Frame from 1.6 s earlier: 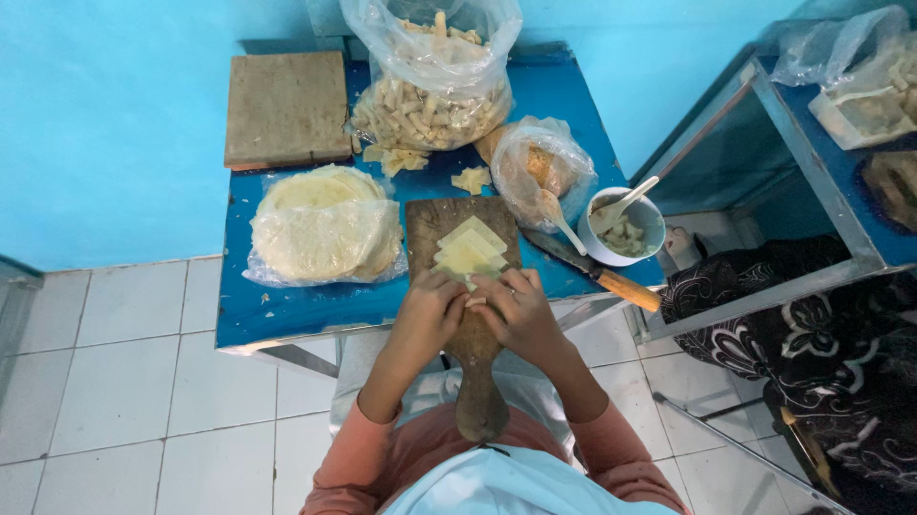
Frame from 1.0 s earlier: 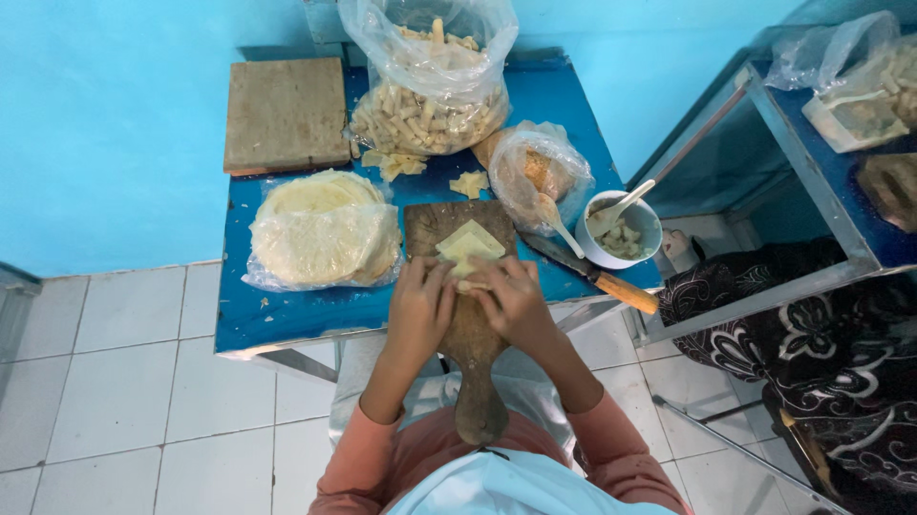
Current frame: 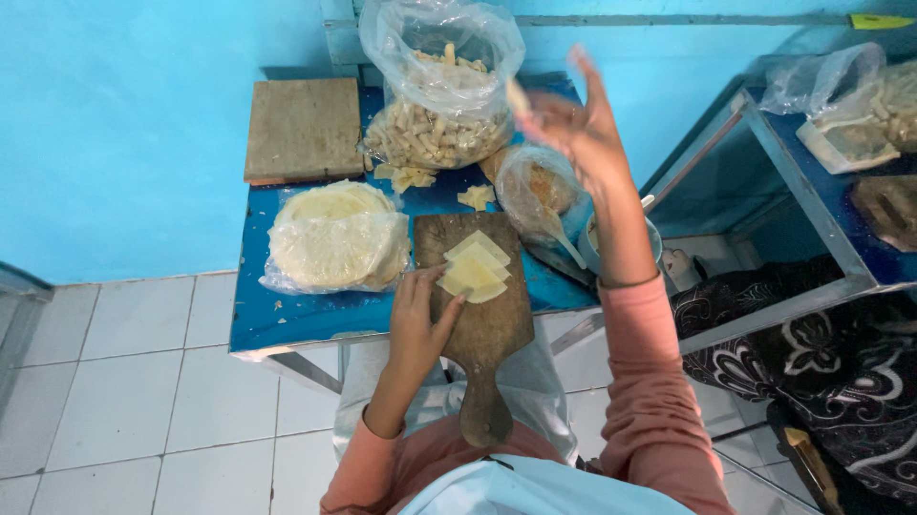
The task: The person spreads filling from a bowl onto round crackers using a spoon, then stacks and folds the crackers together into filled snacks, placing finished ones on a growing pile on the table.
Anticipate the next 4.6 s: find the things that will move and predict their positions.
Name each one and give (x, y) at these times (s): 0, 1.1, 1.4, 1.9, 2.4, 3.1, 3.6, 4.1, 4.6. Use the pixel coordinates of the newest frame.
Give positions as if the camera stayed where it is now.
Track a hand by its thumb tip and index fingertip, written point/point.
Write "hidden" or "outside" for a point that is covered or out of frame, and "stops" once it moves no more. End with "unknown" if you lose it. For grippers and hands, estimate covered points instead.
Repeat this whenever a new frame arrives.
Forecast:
white plastic spoon: (560, 235) (554, 206) (567, 189) (563, 212) (575, 224) (480, 294) (536, 253) (555, 223) (555, 223)
left hand: (461, 297)/(443, 269) (459, 304)/(447, 279) (451, 301)/(434, 276) (452, 288)/(443, 285) (443, 301)/(443, 295) (440, 298)/(436, 293) (444, 298)/(449, 289) (459, 305)/(457, 297) (459, 306)/(461, 298)
right hand: (531, 134)/(564, 54) (564, 208)/(562, 172) (570, 189)/(578, 154) (575, 207)/(593, 166) (613, 225)/(639, 187) (520, 304)/(527, 288) (564, 270)/(584, 257) (508, 276)/(516, 255) (492, 300)/(503, 260)

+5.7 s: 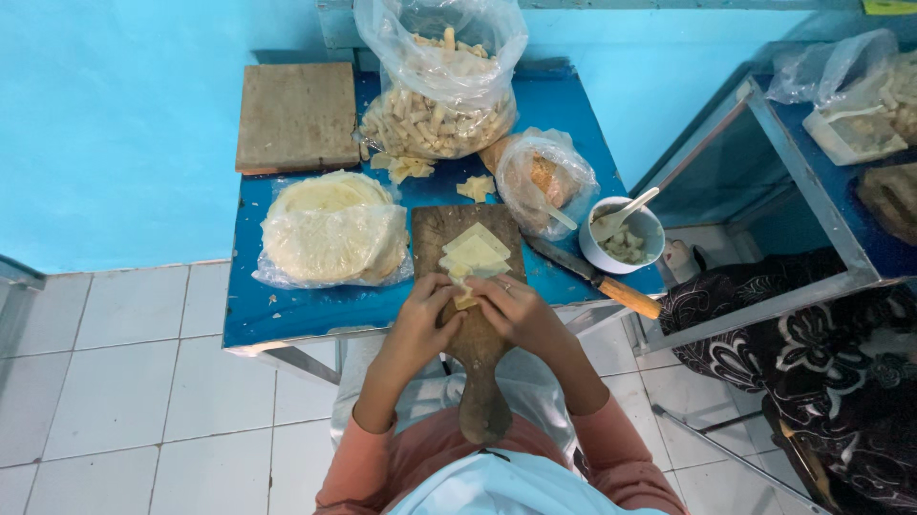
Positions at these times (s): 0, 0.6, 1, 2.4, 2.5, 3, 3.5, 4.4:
small pastry wrapper piece: (466, 296) (468, 294) (466, 298) (457, 280) (454, 274) (476, 271) (500, 272) hidden
left hand: (460, 317)/(458, 292) (456, 302)/(456, 292) (457, 314)/(457, 299) (445, 281)/(446, 270) (445, 272)/(438, 242) (463, 275)/(454, 245) (457, 280)/(441, 251) (453, 269)/(436, 250)
right hand: (480, 302)/(468, 280) (478, 302)/(472, 269) (475, 315)/(467, 283) (467, 290)/(454, 261) (467, 282)/(455, 251) (476, 268)/(481, 222) (501, 272)/(494, 207) (564, 222)/(567, 181)

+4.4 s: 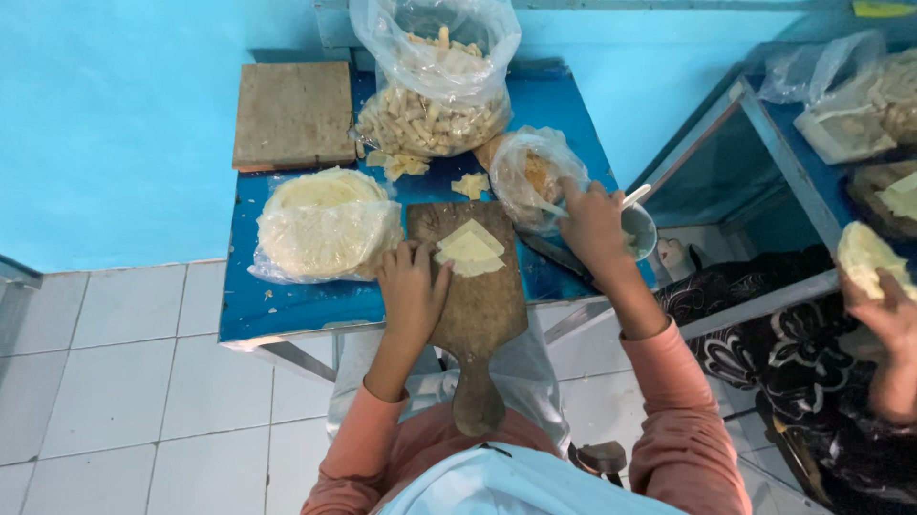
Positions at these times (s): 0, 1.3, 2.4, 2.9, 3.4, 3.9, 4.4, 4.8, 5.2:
white plastic spoon: (552, 207) (567, 212) (494, 251) (493, 253) (568, 206) (548, 211) stops
left hand: (448, 266)/(432, 247) (445, 263)/(440, 246) (450, 255)/(448, 245) (454, 252)/(449, 245) (454, 256)/(457, 247) (458, 264)/(461, 253) (462, 261)/(462, 245) (459, 265)/(465, 256) (456, 274)/(463, 258)
right hand: (559, 220)/(562, 179) (605, 211)/(617, 185) (525, 256)/(528, 250) (523, 263)/(525, 257) (586, 211)/(600, 184) (499, 268)/(503, 236) (478, 262)/(485, 220) (479, 278)/(478, 237) (479, 266)/(482, 229)

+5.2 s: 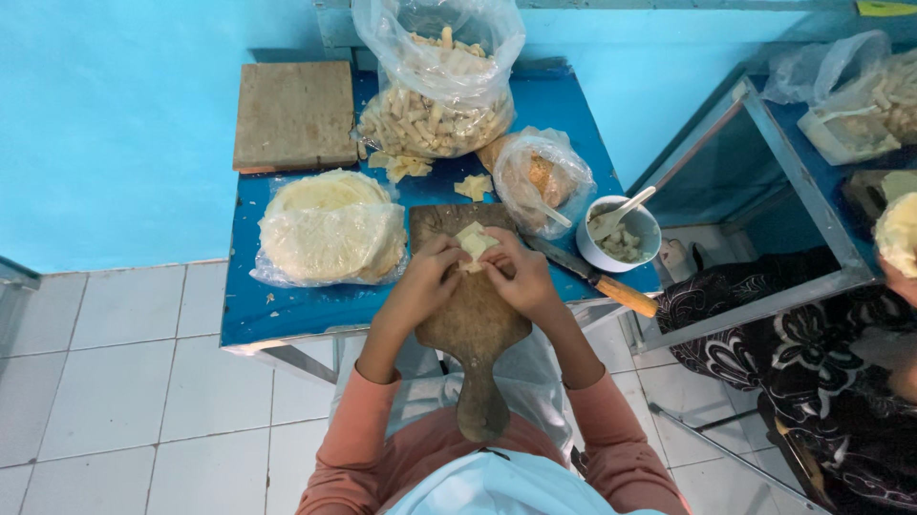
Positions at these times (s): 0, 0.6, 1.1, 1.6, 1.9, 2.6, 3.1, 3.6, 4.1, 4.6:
small pastry wrapper piece: (473, 262) (471, 254) (472, 256) (473, 251) (473, 246) (470, 233) (477, 233) hidden hidden hidden
left hand: (458, 277)/(465, 260) (458, 257)/(461, 253) (461, 259)/(464, 252) (458, 250)/(462, 245) (462, 247)/(464, 243) (459, 233)/(461, 224) (476, 243)/(468, 213) (451, 257)/(443, 228) (457, 260)/(437, 247) (454, 240)/(445, 235)
right hand: (481, 268)/(484, 230) (479, 261)/(472, 225) (477, 259)/(469, 221) (482, 248)/(470, 212) (478, 256)/(470, 221) (475, 235)/(467, 205) (485, 233)/(492, 193) (514, 199)/(505, 141) (545, 188)/(555, 153) (560, 201)/(560, 174)

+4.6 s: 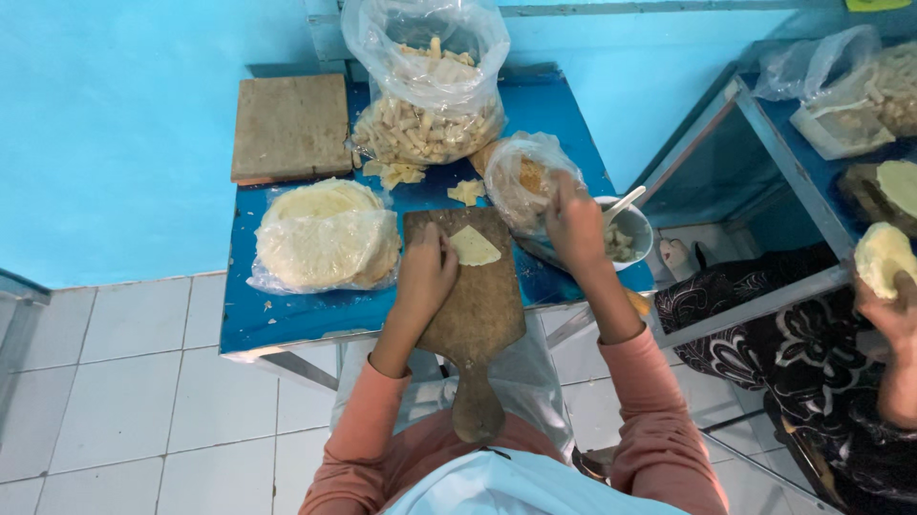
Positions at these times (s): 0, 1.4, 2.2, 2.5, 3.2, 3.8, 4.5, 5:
white plastic spoon: (546, 205) (509, 243) (528, 230) (561, 208) (544, 216) stops
left hand: (451, 245)/(443, 240) (452, 245)/(447, 233) (459, 247)/(460, 237) (463, 249)/(466, 242) (465, 256)/(470, 246) (465, 257)/(465, 238) (464, 255)/(466, 247) (465, 239)/(468, 234)
right hand: (556, 203)/(555, 177) (542, 244)/(552, 219) (564, 242)/(577, 220) (577, 213)/(588, 188) (501, 249)/(504, 223) (476, 255)/(482, 227) (481, 255)/(482, 226) (479, 244)/(480, 202)

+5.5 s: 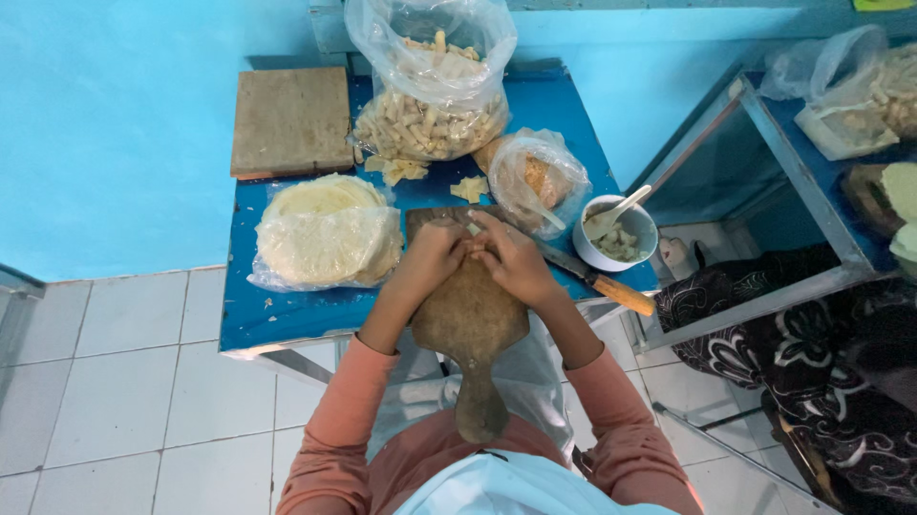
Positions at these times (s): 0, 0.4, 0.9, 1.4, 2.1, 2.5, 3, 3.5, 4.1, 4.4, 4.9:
small pastry wrapper piece: (473, 239) (472, 236) (470, 232) (470, 218) (468, 151) hidden hidden hidden hidden hidden hidden
clear plastic wrapper bag: (325, 249) (325, 249) (325, 249) (325, 249) (325, 249) (340, 246) (302, 256) (361, 333) (359, 334) (359, 318) (386, 293)
round pastry sheet: (325, 229) (325, 229) (325, 229) (325, 229) (325, 229) (325, 229) (325, 229) (326, 231) (320, 214) (326, 207) (324, 204)
left hand: (466, 246)/(469, 240) (464, 234)/(470, 231) (464, 226)/(470, 219) (461, 217)/(459, 204) (415, 230)/(392, 199) (357, 236)/(353, 212) (309, 305)/(272, 266) (310, 359)/(317, 337) (309, 350)/(305, 331) (300, 352)/(298, 317) (380, 281)/(342, 236)
right hand: (480, 254)/(475, 212) (475, 240)/(474, 194) (476, 239)/(470, 201) (479, 229)/(470, 192) (486, 160)/(482, 101) (446, 124)/(448, 64) (383, 301)/(342, 277) (367, 286)/(308, 238) (358, 226)/(315, 185) (363, 201)/(342, 157) (364, 204)/(344, 159)

